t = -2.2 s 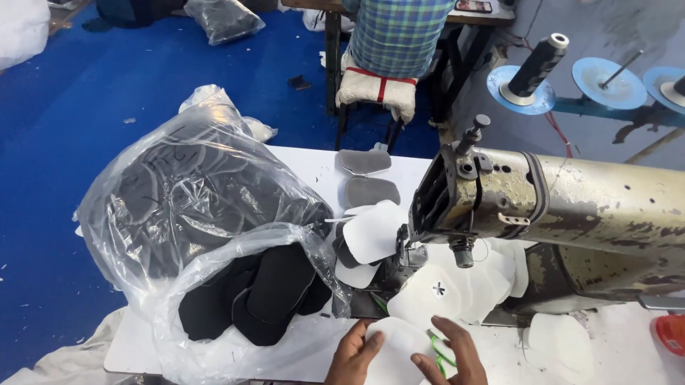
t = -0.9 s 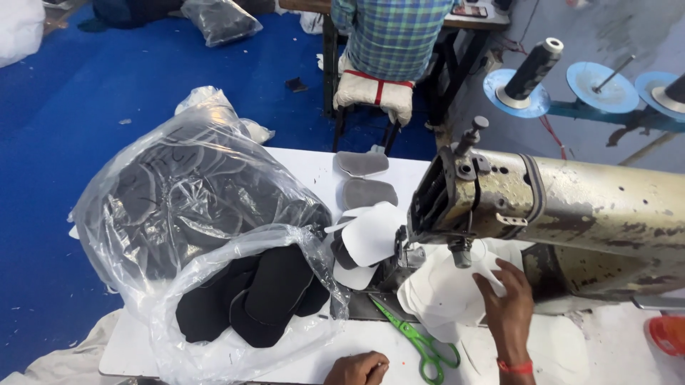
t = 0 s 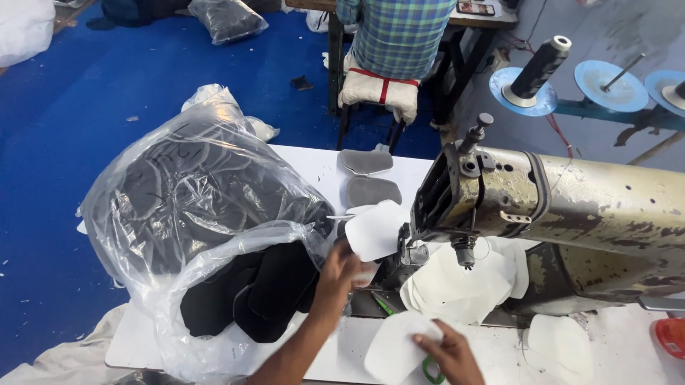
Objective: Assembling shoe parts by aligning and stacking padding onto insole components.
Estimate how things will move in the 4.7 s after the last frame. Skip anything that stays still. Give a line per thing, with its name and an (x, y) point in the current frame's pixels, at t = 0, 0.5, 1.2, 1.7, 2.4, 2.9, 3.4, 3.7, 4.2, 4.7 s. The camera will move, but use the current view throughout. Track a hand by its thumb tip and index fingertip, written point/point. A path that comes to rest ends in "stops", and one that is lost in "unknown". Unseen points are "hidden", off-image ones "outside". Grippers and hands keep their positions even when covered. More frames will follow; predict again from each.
white insole piece: (400, 346) (379, 351) (364, 353) (363, 347) (369, 345) (364, 346) (368, 347) (365, 350) (355, 350) (353, 346)
left hand: (357, 258)/(355, 245) (372, 267)/(366, 245) (280, 294)/(277, 283) (283, 271)/(263, 257) (355, 261)/(339, 223) (286, 172)/(226, 146) (312, 234)/(320, 220) (300, 257)/(301, 246) (289, 260)/(276, 248) (286, 256)/(273, 245)
right hand: (418, 336)/(415, 324) (393, 345)/(402, 325) (384, 338)/(391, 330) (386, 340)/(392, 326) (389, 339)/(394, 327) (387, 338)/(394, 324) (390, 339)/(396, 326) (384, 345)/(390, 335) (368, 346)/(373, 336) (370, 335)/(377, 328)

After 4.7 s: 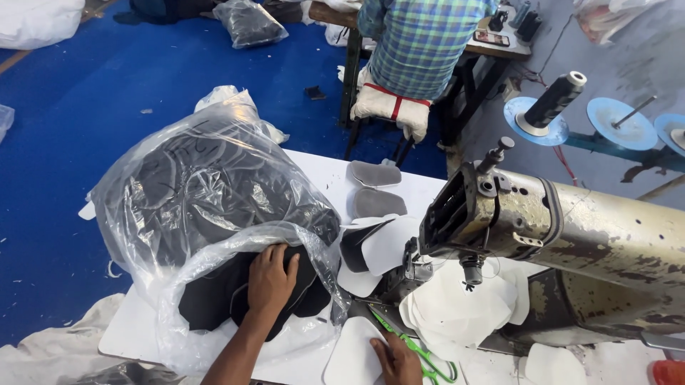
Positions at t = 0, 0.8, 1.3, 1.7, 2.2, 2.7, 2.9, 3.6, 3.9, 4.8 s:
white insole piece: (355, 353) (356, 353) (355, 354) (354, 353) (356, 355) (378, 354) (373, 338) (366, 325) (361, 328) (362, 308)
black and grey padding piece: (291, 278) (292, 281) (292, 282) (286, 280) (289, 284) (288, 285) (290, 287) (231, 242) (243, 233) (342, 273)
left hand: (297, 257)/(285, 245) (294, 266)/(278, 246) (293, 265)/(280, 255) (279, 256)/(268, 252) (287, 259)/(278, 257) (289, 263)/(279, 259) (289, 264)/(280, 260) (226, 238)/(222, 224) (251, 232)/(262, 219) (335, 286)/(349, 285)
right hand: (374, 342)/(380, 336) (373, 342)/(380, 334) (373, 344)/(379, 333) (373, 345)/(379, 337) (375, 347)/(380, 335) (404, 351)/(408, 343) (400, 336)/(402, 332) (399, 306)/(394, 289) (393, 312)/(388, 297) (374, 305)/(377, 283)

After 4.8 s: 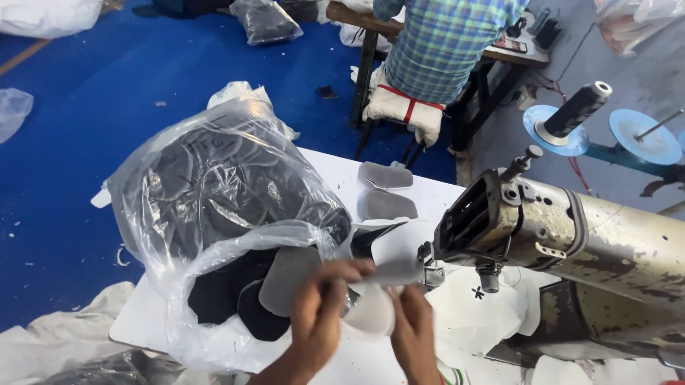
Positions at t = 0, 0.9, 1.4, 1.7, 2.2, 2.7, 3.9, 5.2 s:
white insole piece: (371, 309) (417, 267) (402, 249) (362, 276) (423, 325) (447, 336) (422, 352) (420, 349)
black and grey padding piece: (369, 275) (412, 326) (426, 359) (396, 362) (340, 272) (367, 289) (437, 300) (431, 311)
left hand: (347, 286)/(360, 285) (372, 310)/(380, 303) (402, 323)/(407, 316) (396, 340)/(395, 330) (328, 261)/(331, 253) (352, 273)/(359, 256) (408, 299)/(424, 295) (424, 332)/(426, 289)
right hand: (384, 306)/(387, 284) (398, 280)/(386, 268) (384, 281)/(377, 275) (393, 287)/(398, 281) (438, 321)/(446, 305) (459, 336)/(467, 323) (438, 348)/(453, 326) (445, 340)/(451, 314)

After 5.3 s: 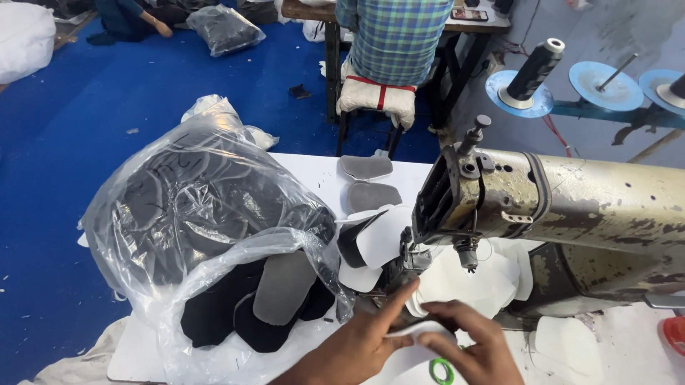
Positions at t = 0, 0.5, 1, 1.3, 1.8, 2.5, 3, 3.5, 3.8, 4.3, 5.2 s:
white insole piece: (411, 349) (391, 297) (370, 275) (372, 263) (370, 235) (369, 222) (359, 230) (358, 247) (359, 241) (357, 248) (370, 250)
black and grey padding piece: (415, 321) (377, 278) (347, 245) hidden hidden hidden hidden hidden hidden hidden hidden
left hand: (412, 338)/(414, 280) (360, 291)/(328, 244) (377, 308)/(371, 278) (378, 289)/(370, 257) (368, 265)/(371, 233) (365, 252)/(376, 219) (360, 261)/(369, 241) (374, 275)/(370, 251) (356, 255)/(349, 232) (351, 276)/(353, 258) (380, 288)/(381, 266)
right hand: (424, 340)/(425, 311) (421, 311)/(431, 270) (398, 297)/(411, 263) (413, 280)/(411, 265) (445, 274)/(446, 256) (476, 281)/(470, 281) (384, 261)/(380, 276) (395, 263)/(386, 273) (382, 263)/(379, 277) (395, 257)/(386, 263) (598, 293)/(620, 269)

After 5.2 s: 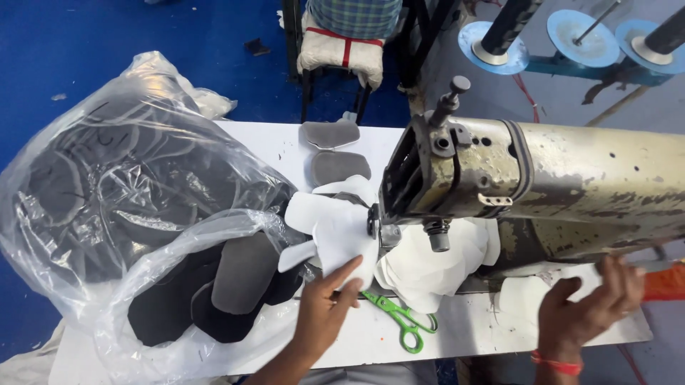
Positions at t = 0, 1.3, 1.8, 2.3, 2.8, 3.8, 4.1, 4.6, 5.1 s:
white insole piece: (345, 244) (340, 227) (340, 227) (340, 227) (340, 227) (340, 227) (340, 227) hidden hidden
off-white insole piece: (424, 267) (467, 281) (407, 343) (381, 328) (382, 331) (379, 311) (355, 274) (345, 248) (339, 224)
black and grey padding piece: (244, 273) (242, 260) (340, 298) (388, 278) (383, 283) hidden hidden hidden hidden
left hand: (357, 280)/(358, 255) (273, 254)/(266, 246) (327, 276)/(338, 266) (356, 289)/(381, 289) (375, 311)/(382, 289) (352, 320)/(355, 249) (336, 281)/(313, 241) (353, 270)/(349, 239) (336, 247)/(347, 216)
right hand: (583, 280)/(609, 257) (492, 291)/(522, 269) (438, 330)/(450, 298) (408, 316)/(424, 282) (411, 309)/(431, 264) (404, 295)/(404, 282) (379, 285)/(393, 248) (388, 257)/(387, 239) (507, 261)/(513, 244)

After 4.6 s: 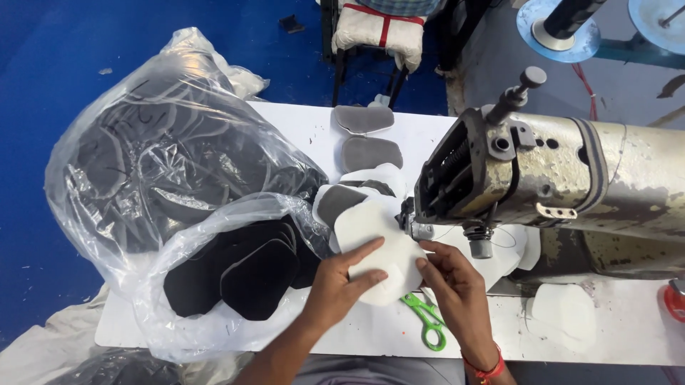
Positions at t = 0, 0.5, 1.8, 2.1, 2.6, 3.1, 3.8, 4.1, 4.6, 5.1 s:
off-white insole piece: (378, 251) (373, 224) (357, 237) (362, 225) (360, 235) (372, 238) (396, 208) (390, 195) stops
white insole piece with star mark: (450, 284) (450, 284) (450, 284) (450, 284) (450, 284) (450, 284) (450, 284) (437, 279) (505, 284) (562, 263)
left hand: (384, 274)/(381, 240) (368, 248)/(380, 215) (378, 258)/(376, 229) (370, 239)/(366, 210) (355, 267)/(360, 250) (387, 277)/(391, 252) (370, 249)/(381, 228) (271, 264)/(269, 244) (259, 295)/(232, 263) (259, 287)/(247, 280)
right hand: (422, 263)/(421, 242) (559, 279)/(571, 262) (406, 248)/(393, 257) (388, 250)/(382, 263) (405, 244)/(395, 245) (637, 286)/(641, 266) (430, 280)/(440, 246) (449, 283)/(444, 262) (526, 277)/(550, 263) (561, 264)/(573, 261)

